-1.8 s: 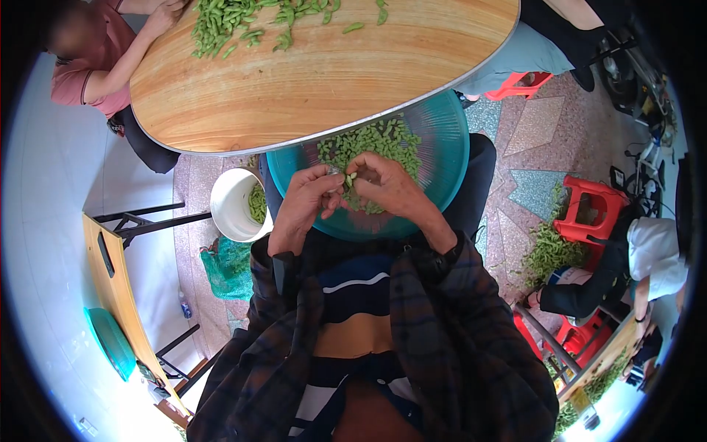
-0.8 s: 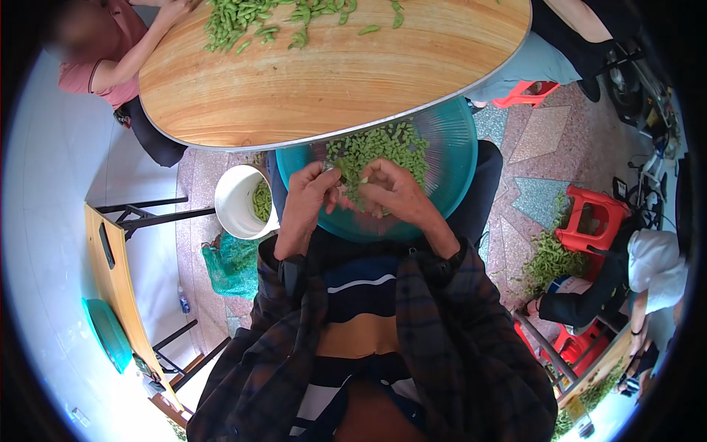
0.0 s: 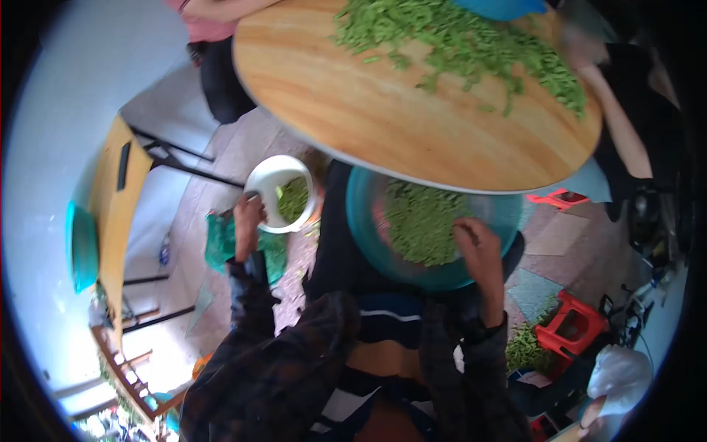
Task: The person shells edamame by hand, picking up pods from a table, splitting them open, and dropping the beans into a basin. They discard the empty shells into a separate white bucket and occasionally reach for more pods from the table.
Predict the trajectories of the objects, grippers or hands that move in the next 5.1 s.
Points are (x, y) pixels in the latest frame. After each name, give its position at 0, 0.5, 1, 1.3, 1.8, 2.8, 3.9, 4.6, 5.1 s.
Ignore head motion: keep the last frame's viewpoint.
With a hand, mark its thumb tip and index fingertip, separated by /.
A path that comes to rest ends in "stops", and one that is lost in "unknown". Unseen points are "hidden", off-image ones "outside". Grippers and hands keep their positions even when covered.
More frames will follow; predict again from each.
green edamame pod: hidden hidden hidden (479, 105) (458, 169) (462, 180) (462, 197) (458, 201) (455, 207)
left hand: (258, 197)/(262, 195) (283, 183)/(288, 184) (306, 185)/(314, 181) (392, 169)/(398, 168) (449, 180)/(453, 181) (452, 195)/(458, 193) (455, 210)/(451, 210) (454, 212)/(452, 214) (445, 216)/(447, 214)
right hand: (457, 232)/(457, 224) (513, 102)/(511, 93) (496, 76)/(499, 71) (492, 115)/(484, 109) (470, 193)/(473, 170) (473, 209)/(479, 184) (467, 219)/(476, 196) (464, 219)/(462, 202) (469, 217)/(453, 206)

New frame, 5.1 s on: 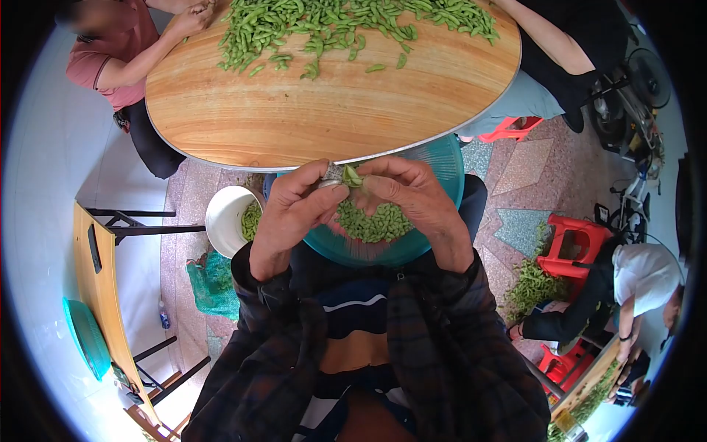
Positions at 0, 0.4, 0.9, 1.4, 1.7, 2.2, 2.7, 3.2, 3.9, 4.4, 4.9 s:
green edamame pod: (351, 177) (352, 182) (341, 176) (339, 180) (344, 185) (346, 189) (352, 194) (353, 195) (351, 192) (352, 191) (320, 196)
left hand: (341, 189)/(346, 187) (334, 189)/(345, 179) (338, 192)/(333, 197) (335, 197)/(326, 198) (337, 201)/(330, 205) (335, 198)/(334, 202) (347, 202)/(339, 201) (350, 201)/(346, 208) (346, 194)/(339, 203) (349, 194)/(343, 205) (317, 192)/(316, 204)
right hand: (369, 181)/(353, 176) (370, 181)/(352, 178) (347, 182)/(340, 178) (346, 188)/(344, 178) (356, 186)/(346, 176) (359, 187)/(347, 184) (357, 187)/(349, 189) (358, 198)/(350, 198) (356, 191)/(351, 199) (358, 195)/(354, 199) (364, 196)/(349, 192)

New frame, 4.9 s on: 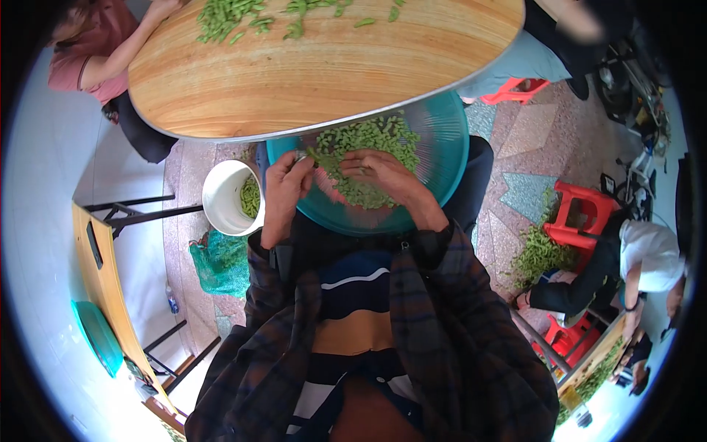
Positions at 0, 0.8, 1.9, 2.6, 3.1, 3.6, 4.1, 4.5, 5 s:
green edamame pod: hidden hidden hidden outside outside (319, 52) (323, 55) stops
left hand: (309, 158)/(308, 170) (204, 210)/(210, 211) (280, 168)/(280, 169) (281, 142)/(285, 126) (293, 77)/(297, 73) (309, 66)/(312, 72) (317, 68)/(316, 76) (319, 72)/(315, 80) (318, 72)/(314, 82)
right hand: (360, 159)/(345, 156) (383, 167)/(377, 164) outside outside outside (333, 67)/(330, 53) (334, 69)/(330, 52) stops

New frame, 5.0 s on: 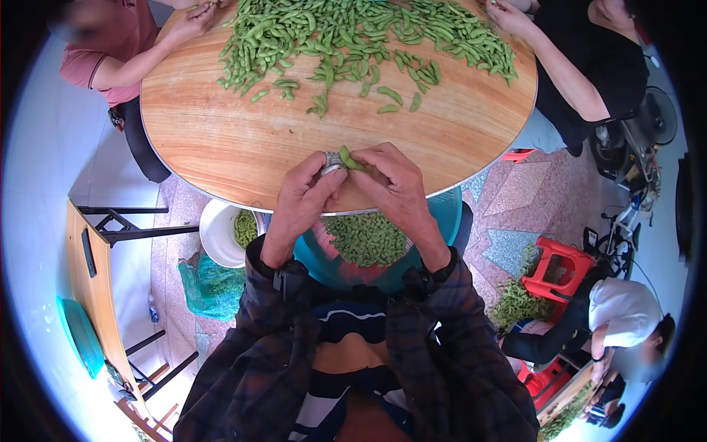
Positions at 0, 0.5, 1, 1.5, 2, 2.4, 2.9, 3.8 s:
green edamame pod: (348, 158) (349, 161) (350, 164) (351, 165) (346, 162) (343, 162) (348, 171) (347, 174)
right hand: (357, 175)/(356, 154) (358, 177)/(357, 157) (359, 177)/(359, 159) (357, 177)/(360, 159) (354, 179)/(351, 160) (353, 173)/(346, 165) stops

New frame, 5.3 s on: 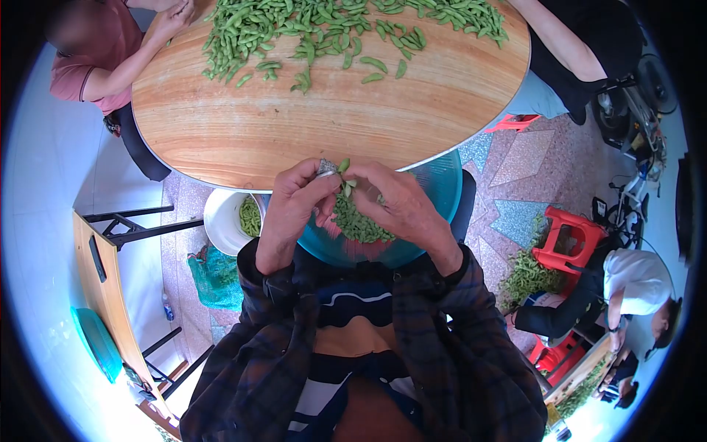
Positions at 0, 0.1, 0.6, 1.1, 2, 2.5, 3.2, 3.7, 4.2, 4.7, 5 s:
green edamame pod: (345, 175) (344, 175) (340, 173) (363, 187) (370, 189) hidden hidden hidden hidden hidden hidden
left hand: (335, 176)/(337, 185) (334, 177)/(336, 185) (333, 178)/(332, 184) (356, 198)/(349, 193) (362, 203)/(355, 195) (363, 206)/(357, 200) (362, 214)/(356, 202) (359, 214)/(351, 203) (354, 213)/(342, 203) (349, 215)/(351, 201) (348, 214)/(349, 217)
right hand: (359, 192)/(349, 173) (359, 195)/(350, 177) (361, 225)/(356, 210) (371, 198)/(369, 171) (381, 202)/(375, 173) (384, 202)/(373, 177) (376, 206)/(367, 183) (368, 205)/(360, 184) (368, 206)/(358, 187) (369, 204)/(361, 190) (366, 209)/(364, 193)

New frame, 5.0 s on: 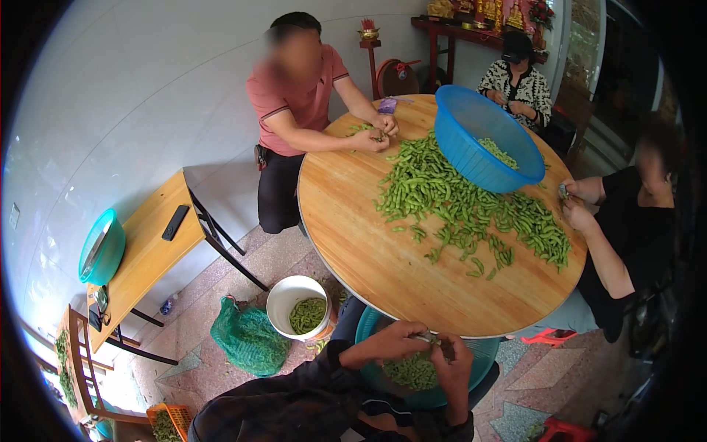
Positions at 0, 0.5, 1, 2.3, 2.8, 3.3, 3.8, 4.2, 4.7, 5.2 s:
green edamame pod: hidden (436, 343) (447, 353) hidden hidden hidden hidden hidden hidden hidden
green edamame pod: hidden hidden hidden hidden hidden hidden hidden (486, 268) (471, 305) (470, 322)
left hand: (429, 344)/(426, 346) (431, 344)/(429, 347) (438, 350)/(437, 353) (281, 302)/(283, 300) (365, 276)/(370, 269) (458, 236)/(458, 230) (454, 240)/(452, 233) (469, 272)/(470, 273) (462, 311)/(463, 310) (458, 327)/(460, 325)
right hand: (435, 348)/(439, 338) (441, 354)/(444, 345) (445, 360)/(449, 348) (427, 379)/(430, 372) (503, 296)/(504, 291) (531, 229)/(532, 222) (525, 231)/(528, 226) (481, 278)/(488, 265) (468, 319)/(478, 301) (468, 334)/(479, 320)

